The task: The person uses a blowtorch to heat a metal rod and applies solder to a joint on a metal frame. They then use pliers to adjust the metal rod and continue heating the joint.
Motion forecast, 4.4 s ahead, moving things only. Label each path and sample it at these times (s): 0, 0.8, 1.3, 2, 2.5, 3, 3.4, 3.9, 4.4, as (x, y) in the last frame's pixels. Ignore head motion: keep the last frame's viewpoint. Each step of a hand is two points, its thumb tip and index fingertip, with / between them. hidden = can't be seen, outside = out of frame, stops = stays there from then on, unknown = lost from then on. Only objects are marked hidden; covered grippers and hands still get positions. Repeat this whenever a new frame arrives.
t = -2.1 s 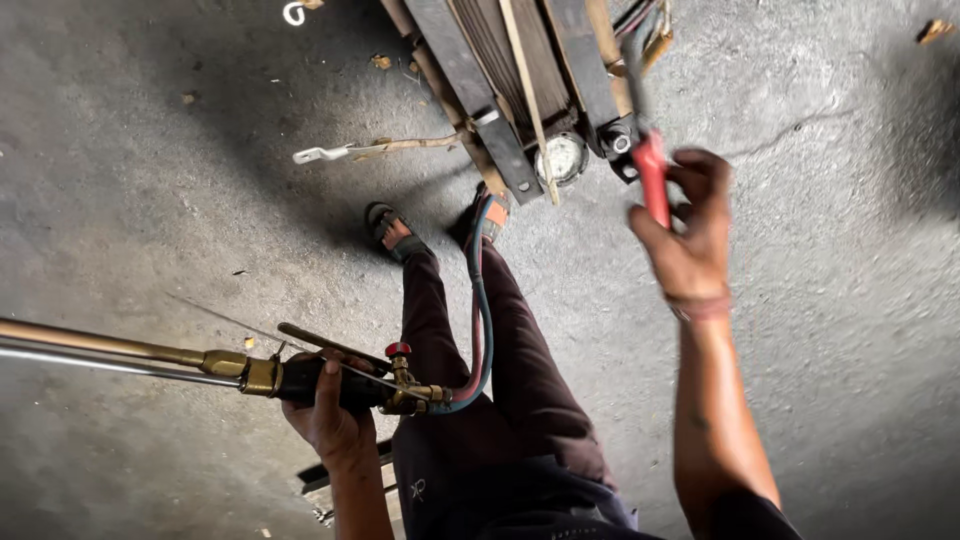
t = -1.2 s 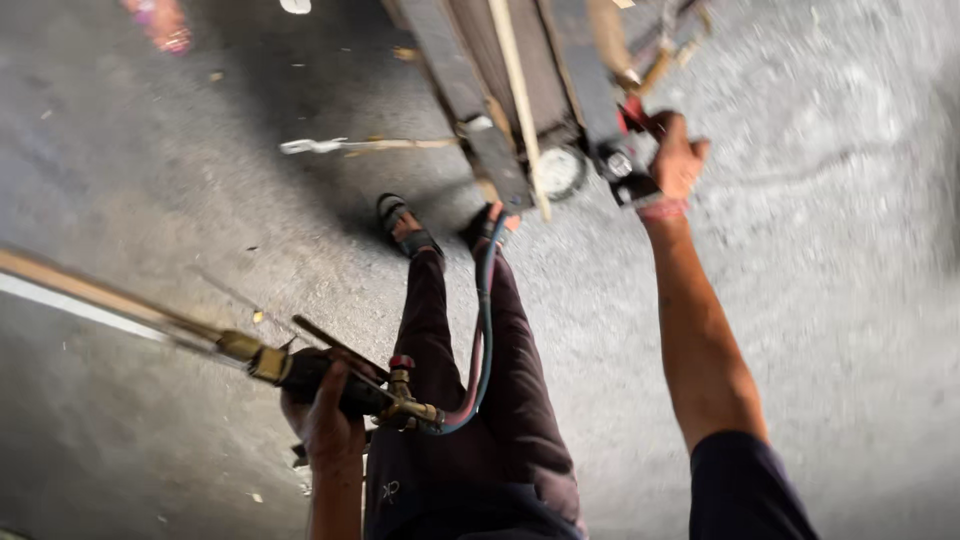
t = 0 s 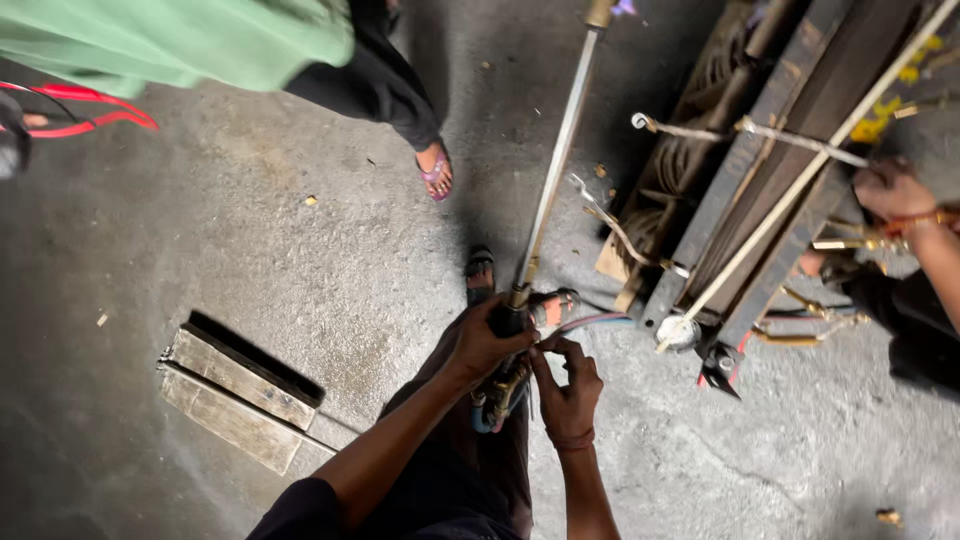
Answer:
brass gas blowtorch: (530, 270) (502, 254) (489, 236) (459, 259) (440, 266) (437, 270) stops
thin metal solder rod: hidden hidden hidden (705, 267) (641, 212) (660, 195) (671, 185) (663, 181) (678, 186)
left hand: (533, 331)/(525, 307) (513, 323)/(503, 301) (493, 313)/(488, 294) (464, 327)/(464, 307) (451, 331)/(452, 306) stops
right hand: (533, 347)/(544, 341) (515, 340)/(521, 329) unknown

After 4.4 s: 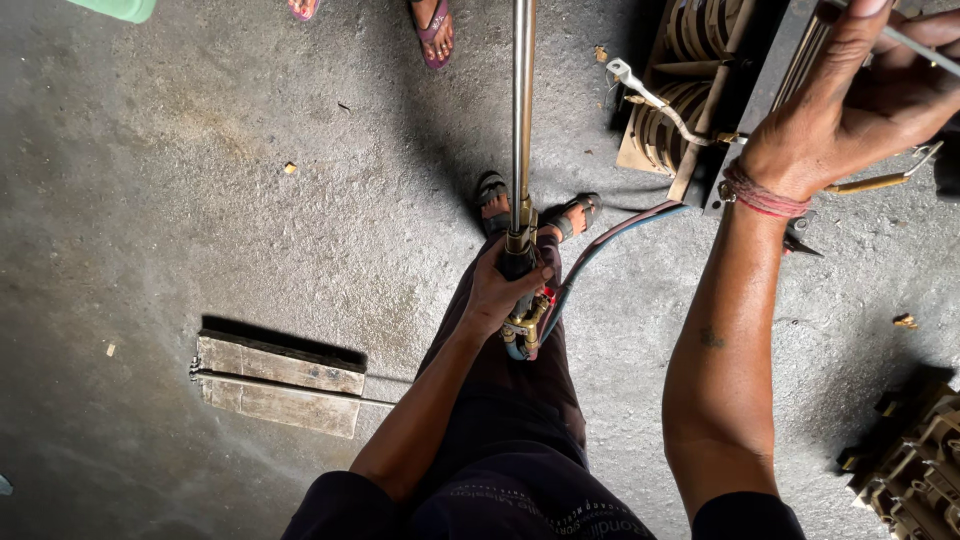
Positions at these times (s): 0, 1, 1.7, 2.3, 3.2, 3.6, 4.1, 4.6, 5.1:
brass gas blowtorch: (522, 210) (494, 213) (529, 212) (561, 222) (565, 223) stops
thin metal solder rod: (885, 30) (840, 210) (782, 317) (768, 304) (758, 305) stops
left hand: (552, 272)/(543, 244) (534, 270)/(524, 255) (562, 276)/(550, 257) (583, 285)/(566, 264) (587, 286)/(572, 268) stops
right hand: (874, 11)/(895, 40) (829, 212)/(848, 233) (804, 356)/(800, 373) (774, 313)/(773, 328) (762, 314)/(759, 329) stops

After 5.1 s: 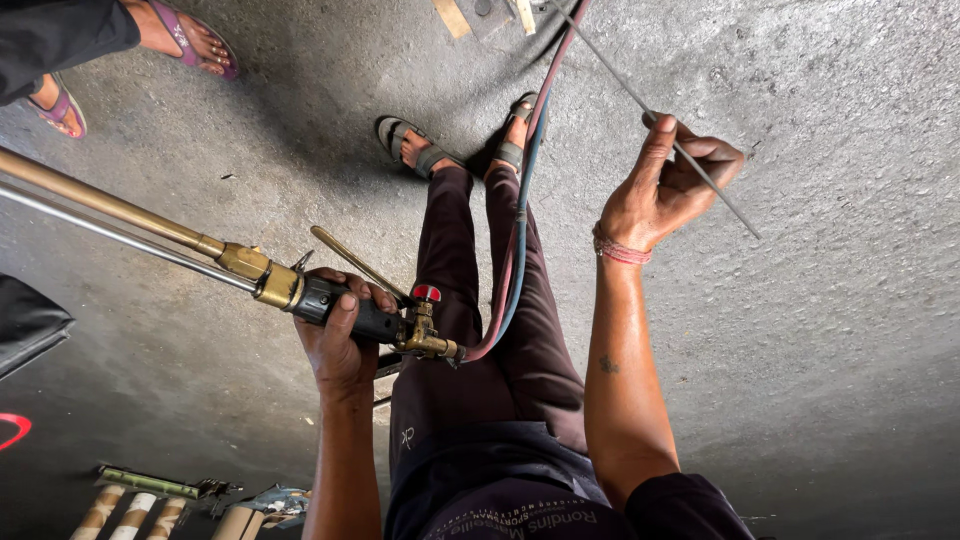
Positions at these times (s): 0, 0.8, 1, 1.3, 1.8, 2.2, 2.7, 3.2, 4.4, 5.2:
brass gas blowtorch: (240, 266) (247, 261) (248, 262) (250, 260) (256, 261) (268, 256) (290, 249) (289, 243) (296, 242) (314, 220)
thin metal solder rod: (648, 111) (638, 94) (642, 92) (641, 92) (648, 97) (672, 114) (687, 119) (676, 78) (656, 78) (740, 114)
left hand: (358, 296)/(340, 278) (363, 293)/(345, 275) (364, 292)/(345, 274) (364, 293)/(346, 274) (368, 293)/(349, 275) (378, 291)/(359, 271) (393, 287)/(373, 265) (394, 281)/(375, 263) (399, 280)/(379, 258) (409, 267)/(391, 250)
right hand: (670, 128)/(682, 153) (676, 119)/(690, 137) (682, 113)/(695, 131) (682, 112)/(687, 133) (691, 120)/(696, 143) (727, 162)/(719, 169) (743, 156)/(743, 173) (697, 92)/(713, 115) (696, 100)/(709, 117) (807, 161)/(800, 180)

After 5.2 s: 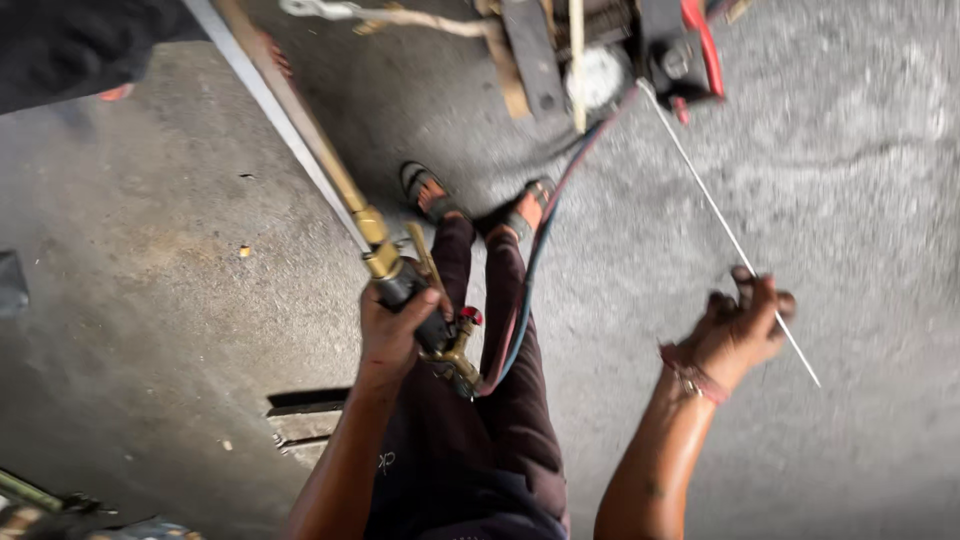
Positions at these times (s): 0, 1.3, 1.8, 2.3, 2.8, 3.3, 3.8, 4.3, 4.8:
brass gas blowtorch: (367, 229) (352, 161) (349, 130) (365, 111) (413, 109) (418, 87) (422, 84) stops
thin metal solder rod: (730, 235) (699, 75) outside outside outside outside outside outside outside
left hand: (438, 291)/(424, 272) (402, 246)/(392, 216) (386, 216)/(385, 196) (397, 196)/(394, 179) (445, 193)/(435, 182) (453, 175)/(444, 160) (456, 175)/(447, 158) (450, 165)/(446, 159) (450, 163)/(445, 161)
right hand: (777, 284)/(770, 298) (733, 135)/(775, 165) (729, 42)/(776, 84) outside/(753, 1) outside outside outside outside outside

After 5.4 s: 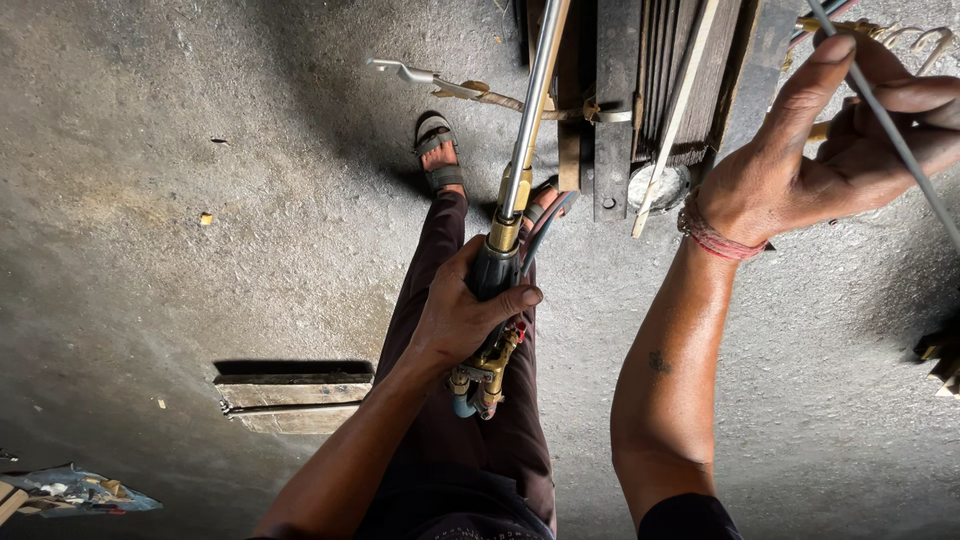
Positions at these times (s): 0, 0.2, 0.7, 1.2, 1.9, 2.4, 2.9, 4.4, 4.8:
brass gas blowtorch: (513, 192) (514, 190) (515, 187) (514, 181) (515, 181) (517, 178) (515, 173) stops
thin metal solder rod: (862, 84) (860, 83) (860, 80) (860, 90) (855, 71) (848, 53) (852, 56) (821, 59) (808, 57)
left hand: (542, 294)/(521, 260) (542, 294)/(519, 265) (542, 293)/(518, 264) (542, 286)/(524, 245) (542, 283)/(521, 254) (542, 280)/(518, 255) (540, 274)/(520, 242) (542, 271)/(524, 232) (539, 271)/(521, 232)
right hand: (828, 68)/(890, 76) (833, 52)/(883, 65) (823, 36)/(867, 57) (824, 50)/(881, 62) (808, 21)/(842, 40) (777, 0)/(831, 13) outside/(818, 9) (764, 3)/outside outside/(772, 11)

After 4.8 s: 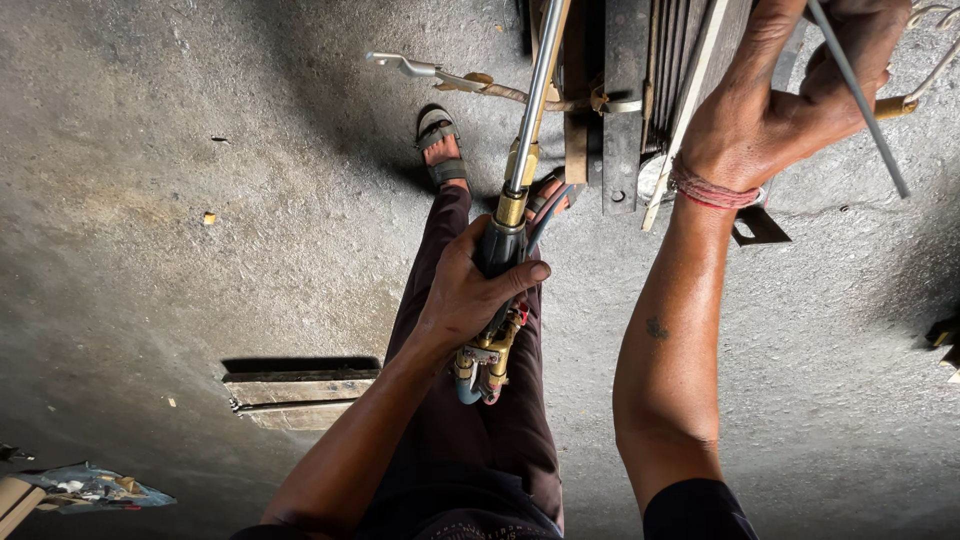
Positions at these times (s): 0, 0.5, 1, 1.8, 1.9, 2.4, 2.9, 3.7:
brass gas blowtorch: (521, 166) (521, 165) (521, 169) (520, 162) (520, 162) (518, 163) (516, 162) (221, 201)
thin metal solder rod: (833, 42) (841, 45) (859, 40) (858, 22) (856, 21) (879, 16) (915, 7) (851, 113)
left hand: (549, 270)/(529, 229) (549, 268)/(529, 228) (549, 274)/(528, 232) (547, 268)/(522, 244) (546, 268)/(522, 242) (544, 270)/(517, 245) (541, 269)/(515, 240) (327, 256)/(321, 246)
right hand: outside outside/(801, 0) outside outside outside outside outside (885, 141)/(858, 178)

